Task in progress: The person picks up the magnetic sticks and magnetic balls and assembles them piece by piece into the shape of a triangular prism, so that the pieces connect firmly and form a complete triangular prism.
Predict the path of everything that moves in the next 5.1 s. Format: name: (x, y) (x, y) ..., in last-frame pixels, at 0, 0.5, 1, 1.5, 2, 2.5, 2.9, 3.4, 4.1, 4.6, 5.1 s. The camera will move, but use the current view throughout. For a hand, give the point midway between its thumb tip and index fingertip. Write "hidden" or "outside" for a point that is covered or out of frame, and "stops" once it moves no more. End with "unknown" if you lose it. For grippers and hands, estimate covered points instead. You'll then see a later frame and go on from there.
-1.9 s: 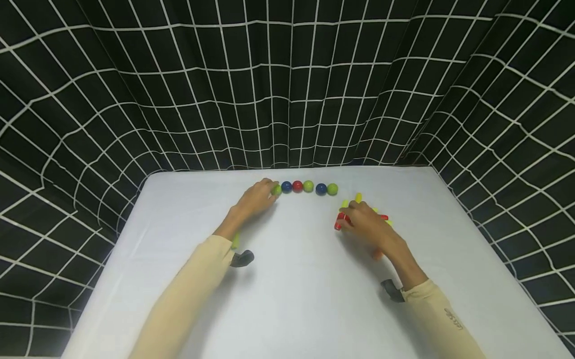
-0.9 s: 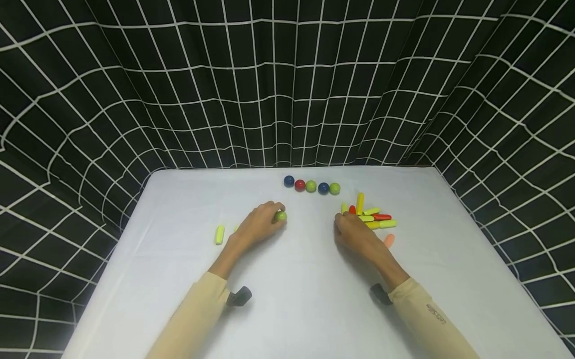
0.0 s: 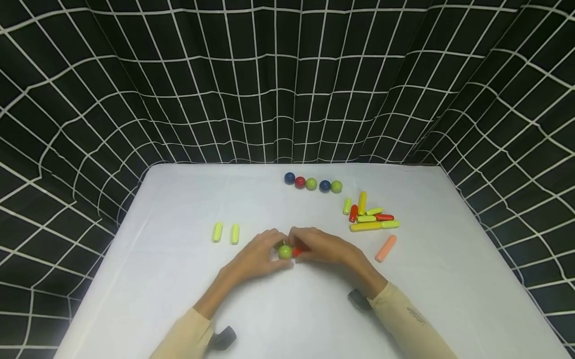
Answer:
green magnetic ball: (336, 186) (336, 186) (336, 186) (336, 186) (338, 188) (339, 196) (332, 209) (319, 250) stops
right hand: (299, 255) (306, 255) (307, 254) (336, 220) (343, 189) (343, 198) (333, 210) (319, 256) (322, 254) (378, 226) (386, 227)

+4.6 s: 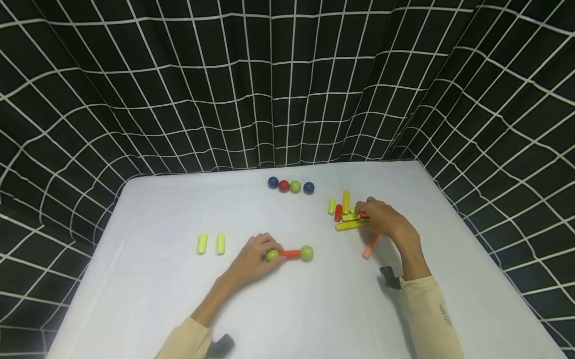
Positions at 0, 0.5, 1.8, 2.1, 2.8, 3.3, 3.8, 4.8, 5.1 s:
blue magnetic ball: (308, 187) (308, 187) (308, 187) (308, 187) (309, 195) (281, 231) (285, 232) (306, 221) (306, 222)
right hand: (362, 224) (370, 224) (312, 229) (310, 232) (315, 196) (288, 227) (290, 233) (303, 221) (309, 228)

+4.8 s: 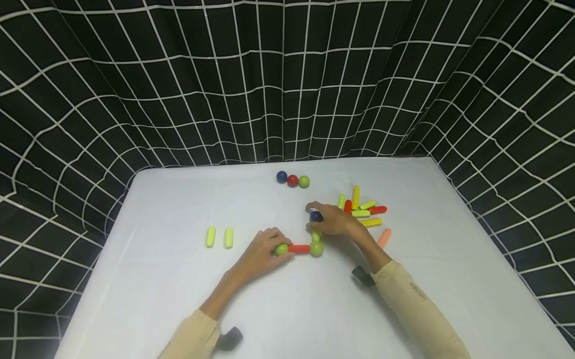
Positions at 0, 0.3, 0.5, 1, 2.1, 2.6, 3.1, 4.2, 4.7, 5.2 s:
blue magnetic ball: (315, 217) (316, 219) (316, 217) (316, 217) (299, 222) stops
short lime magnetic stick: (228, 237) (228, 237) (228, 237) hidden (290, 231) stops
short lime magnetic stick: (360, 213) (360, 213) (360, 213) (360, 213) (360, 213) (360, 213) hidden (357, 213) (345, 206) (360, 205)
left hand: (298, 252) (298, 252) (293, 242) (249, 233) (296, 232) (297, 235) (296, 251) stops
right hand: (313, 217) (319, 225) (321, 248) (318, 255) (313, 249) (315, 248) (329, 230) (365, 216) (353, 210) (366, 210)

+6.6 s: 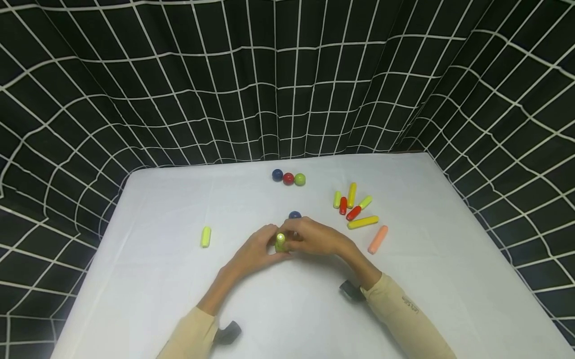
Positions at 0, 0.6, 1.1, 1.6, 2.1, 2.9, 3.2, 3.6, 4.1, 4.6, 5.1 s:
green magnetic ball: (300, 179) (300, 179) (300, 179) (300, 179) (300, 179) (300, 179) (300, 180) (312, 190) (324, 234) stops
short red magnetic stick: (354, 213) (353, 213) (352, 212) (347, 212) (324, 231) (320, 238) (320, 238) (320, 238) hidden hidden hidden
right hand: (285, 246) (344, 214) (361, 215) (353, 219) (329, 236) (320, 212) (307, 188) (311, 198) (325, 240) (325, 241) (326, 247)

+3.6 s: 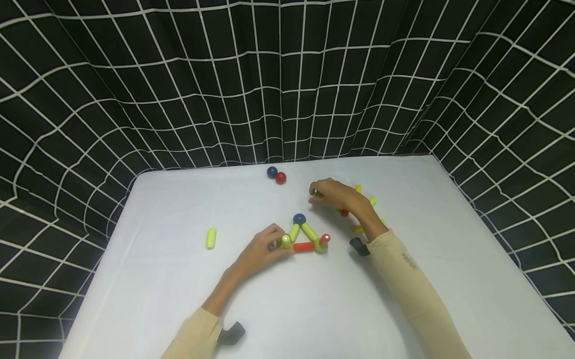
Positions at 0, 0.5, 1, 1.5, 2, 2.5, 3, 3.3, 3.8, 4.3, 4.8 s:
green magnetic ball: (316, 192) (328, 235) (329, 237) (329, 237) (328, 236) (324, 230) stops
blue magnetic ball: (272, 173) (272, 173) (272, 173) (272, 173) (272, 173) (272, 173) (272, 173) (258, 171) (261, 187) (284, 238) (286, 234)
left hand: (296, 250) (296, 250) (297, 251) (297, 250) (297, 251) (296, 251) (285, 222) (264, 168) (271, 186) (294, 235) (295, 238)
right hand: (315, 201) (329, 242) (330, 243) (330, 249) (330, 249) (331, 250) (329, 250) (327, 251) (328, 251) (328, 250) (334, 245)

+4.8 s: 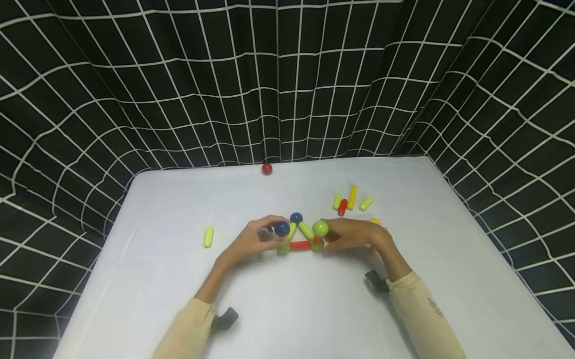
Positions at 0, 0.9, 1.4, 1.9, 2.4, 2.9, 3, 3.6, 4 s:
short lime magnetic stick: (366, 203) (353, 203) (299, 227) stops
long yellow magnetic stick: (374, 221) (374, 221) (374, 221) (374, 221) (374, 221) (352, 225) (345, 234) (298, 242) (297, 238)
right hand: (330, 244) (356, 206) (306, 232) (307, 230) (361, 215) (368, 233) (361, 243) (314, 253) (318, 247)

